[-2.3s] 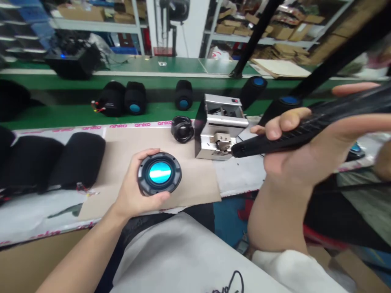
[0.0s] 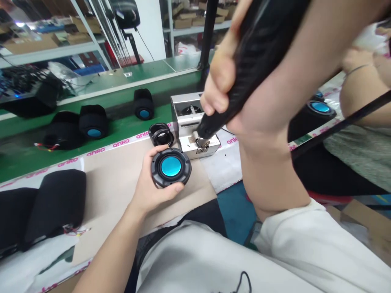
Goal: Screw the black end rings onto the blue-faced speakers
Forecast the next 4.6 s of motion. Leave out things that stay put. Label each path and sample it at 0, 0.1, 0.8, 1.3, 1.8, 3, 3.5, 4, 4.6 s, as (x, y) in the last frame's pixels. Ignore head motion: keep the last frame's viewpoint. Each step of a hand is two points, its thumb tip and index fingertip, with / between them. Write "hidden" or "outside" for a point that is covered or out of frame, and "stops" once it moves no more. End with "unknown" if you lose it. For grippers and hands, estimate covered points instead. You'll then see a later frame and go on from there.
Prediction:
black electric screwdriver: (257, 57) (236, 65) hidden hidden (261, 61) hidden hidden hidden (250, 70)
black blue-faced speaker: (171, 168) (171, 169) (169, 169) (170, 170) (171, 169) (167, 170) (164, 176) (170, 171) (170, 170)
left hand: (186, 184)/(166, 149) (186, 184)/(166, 149) (185, 186)/(166, 148) (185, 188)/(167, 147) (184, 189)/(164, 149) (182, 196)/(167, 146) (181, 193)/(167, 148) (182, 188)/(164, 148) (183, 187)/(164, 148)
right hand: outside/(225, 48) (232, 5)/(221, 63) unknown

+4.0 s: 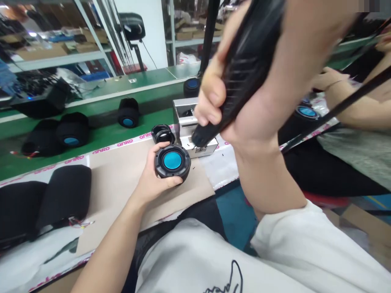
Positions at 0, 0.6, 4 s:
black electric screwdriver: hidden (239, 78) (250, 146)
black blue-faced speaker: (172, 163) (171, 164) (78, 128)

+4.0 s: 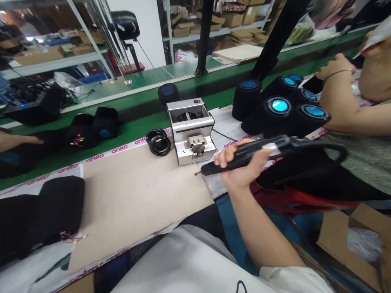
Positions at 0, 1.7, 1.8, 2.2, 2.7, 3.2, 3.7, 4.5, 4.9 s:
black electric screwdriver: (247, 155) hidden (203, 97) (144, 136) (163, 155) (182, 174) (176, 179) (163, 197) (182, 180)
black blue-faced speaker: hidden (103, 186) (103, 193) (104, 204) (99, 211) (73, 221) (84, 215) (78, 217) (78, 218)
black end ring: hidden hidden hidden hidden hidden (165, 192) (164, 192) (156, 201) (165, 198)

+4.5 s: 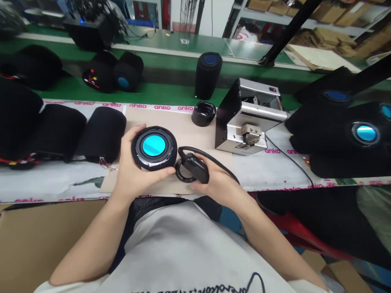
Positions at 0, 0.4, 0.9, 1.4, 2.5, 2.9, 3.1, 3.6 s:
black electric screwdriver: (195, 168) (219, 162) (201, 168) (208, 136) (208, 139) (207, 138) stops
black blue-faced speaker: (155, 148) (154, 149) (154, 150) (179, 151) (177, 155) stops
black end ring: (186, 169) (194, 171) (193, 171) (182, 146) (177, 154) stops
left hand: (177, 171)/(145, 126) (177, 172)/(145, 127) (171, 174)/(145, 125) (197, 175)/(169, 127) (192, 183)/(168, 114) (192, 179)/(172, 117) (193, 181)/(172, 119) (191, 180)/(173, 130)
right hand: (194, 182)/(192, 153) (205, 175)/(211, 153) (201, 182)/(197, 154) (191, 165)/(189, 121) (185, 171)/(189, 127) (185, 170)/(184, 126) (186, 168)/(181, 127) (184, 166)/(185, 128)

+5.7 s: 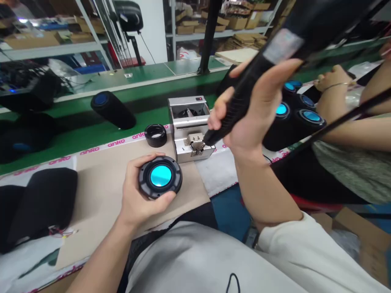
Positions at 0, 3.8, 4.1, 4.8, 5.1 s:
black electric screwdriver: (257, 81) hidden hidden (219, 89) (207, 101)
black end ring: (160, 177) (162, 182) (166, 171) stops
left hand: (175, 189)/(153, 158) (180, 186)/(164, 155) (180, 189)/(160, 155) stops

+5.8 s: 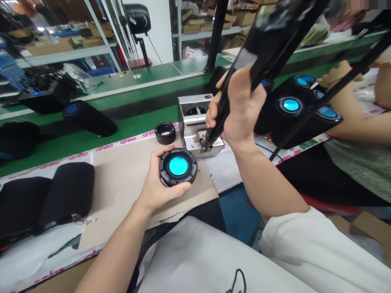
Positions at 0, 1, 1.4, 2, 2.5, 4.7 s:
black electric screwdriver: (241, 73) hidden hidden (322, 97) (265, 139) (239, 147)
black blue-faced speaker: (178, 168) (176, 167) (175, 167) (180, 174) (155, 178) (119, 102)
black end ring: (178, 167) (179, 165) (178, 166) (179, 171) (143, 176) hidden
left hand: (194, 185)/(173, 148) (194, 184)/(172, 148) (194, 185)/(174, 142) (193, 203)/(170, 152) (166, 191)/(142, 168) (61, 106)/(31, 99)

